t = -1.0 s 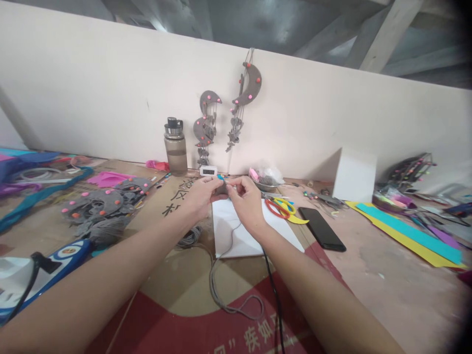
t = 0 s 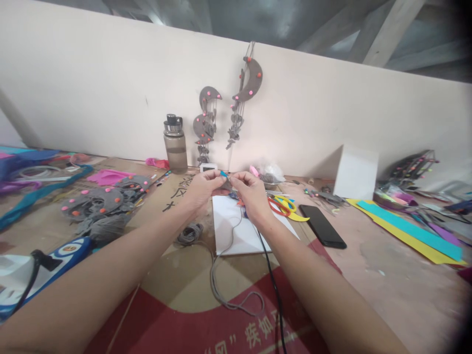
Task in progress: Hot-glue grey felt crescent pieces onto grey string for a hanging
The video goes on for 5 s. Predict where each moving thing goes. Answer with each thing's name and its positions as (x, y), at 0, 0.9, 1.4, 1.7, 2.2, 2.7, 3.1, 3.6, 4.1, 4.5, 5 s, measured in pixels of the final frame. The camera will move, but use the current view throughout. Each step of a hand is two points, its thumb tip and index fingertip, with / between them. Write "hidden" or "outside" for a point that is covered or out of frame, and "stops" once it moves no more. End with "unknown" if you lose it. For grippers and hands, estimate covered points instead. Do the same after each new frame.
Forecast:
right hand: (231, 178)/(231, 181) (233, 176)/(233, 179) (232, 177)/(232, 180) (232, 178)/(231, 180) (232, 178)/(231, 180) (232, 180)/(231, 183) (232, 184)/(230, 184) stops

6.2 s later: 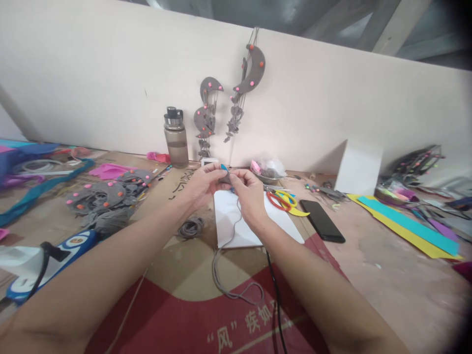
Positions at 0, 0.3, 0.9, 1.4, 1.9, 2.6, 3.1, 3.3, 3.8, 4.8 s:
grey felt crescent with teal tip: (226, 176) (223, 175) (225, 161) (229, 162) (232, 161) (233, 161) (238, 158) (237, 157) (235, 157) (240, 155)
left hand: (230, 173)/(224, 174) (228, 173)/(224, 172) (230, 156)/(222, 157) (236, 158)/(229, 160) (239, 155)/(231, 158) (240, 154)/(232, 157) (245, 170)/(237, 155) (245, 169)/(238, 154) (242, 167)/(237, 150) (241, 156)/(243, 152)
right hand: (231, 175)/(230, 178) (229, 173)/(228, 176) (229, 159)/(228, 162) (235, 160)/(234, 163) (238, 157)/(237, 162) (239, 158)/(239, 162) (243, 156)/(242, 160) stops

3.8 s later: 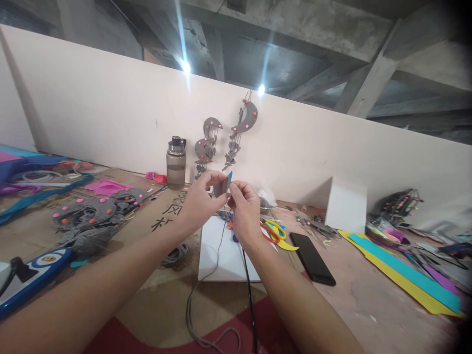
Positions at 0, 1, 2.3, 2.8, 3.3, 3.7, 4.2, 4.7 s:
left hand: (230, 196)/(226, 180) (229, 186)/(232, 182) (225, 183)/(224, 183) (227, 185)/(226, 184) (223, 184)/(222, 184) (226, 187)/(227, 183) stops

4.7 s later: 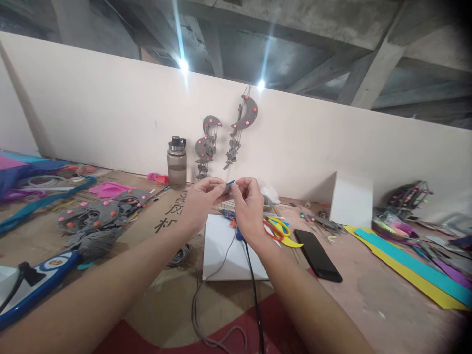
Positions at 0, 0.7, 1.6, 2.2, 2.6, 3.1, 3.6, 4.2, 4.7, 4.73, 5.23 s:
grey felt crescent with teal tip: (228, 187) (229, 189) (227, 185) (225, 192) (223, 192) (225, 187) (223, 184) (216, 185) stops
right hand: (235, 185)/(235, 186) (233, 186)/(234, 186) (232, 186)/(234, 188) (234, 184)/(232, 185) (234, 185)/(232, 187) (232, 185)/(229, 186) (232, 186)/(226, 189) (227, 191)/(221, 186) (231, 190)/(228, 190) (231, 190)/(228, 191) (230, 188)/(230, 194)

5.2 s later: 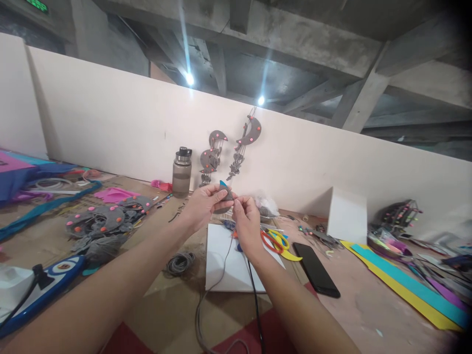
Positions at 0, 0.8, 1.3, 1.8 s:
grey felt crescent with teal tip: (225, 196) (230, 200) (231, 201) (232, 204)
left hand: (232, 191)/(230, 192) (239, 197)/(235, 198) (241, 199)/(236, 201) (242, 200)/(240, 202)
right hand: (237, 200)/(236, 206) (241, 199)/(243, 194) (241, 199)/(237, 198) (243, 201)/(239, 200)

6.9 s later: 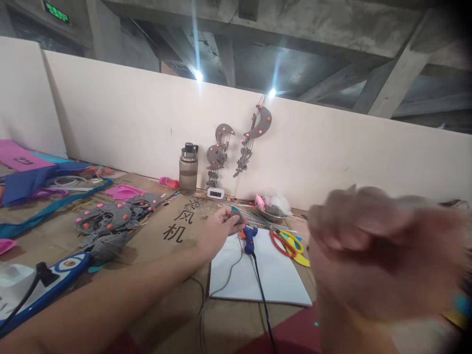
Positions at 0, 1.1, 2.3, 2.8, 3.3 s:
grey felt crescent with teal tip: (236, 216) (233, 206) stops
long grey string: (204, 305) (203, 307) (201, 312) stops
left hand: (242, 216)/(239, 219) (248, 195)/(242, 197) (248, 198)/(241, 202) stops
right hand: (396, 204)/(345, 231) (245, 198)/(239, 191) (245, 200)/(239, 199) (246, 199)/(241, 199) (250, 199)/(242, 199)

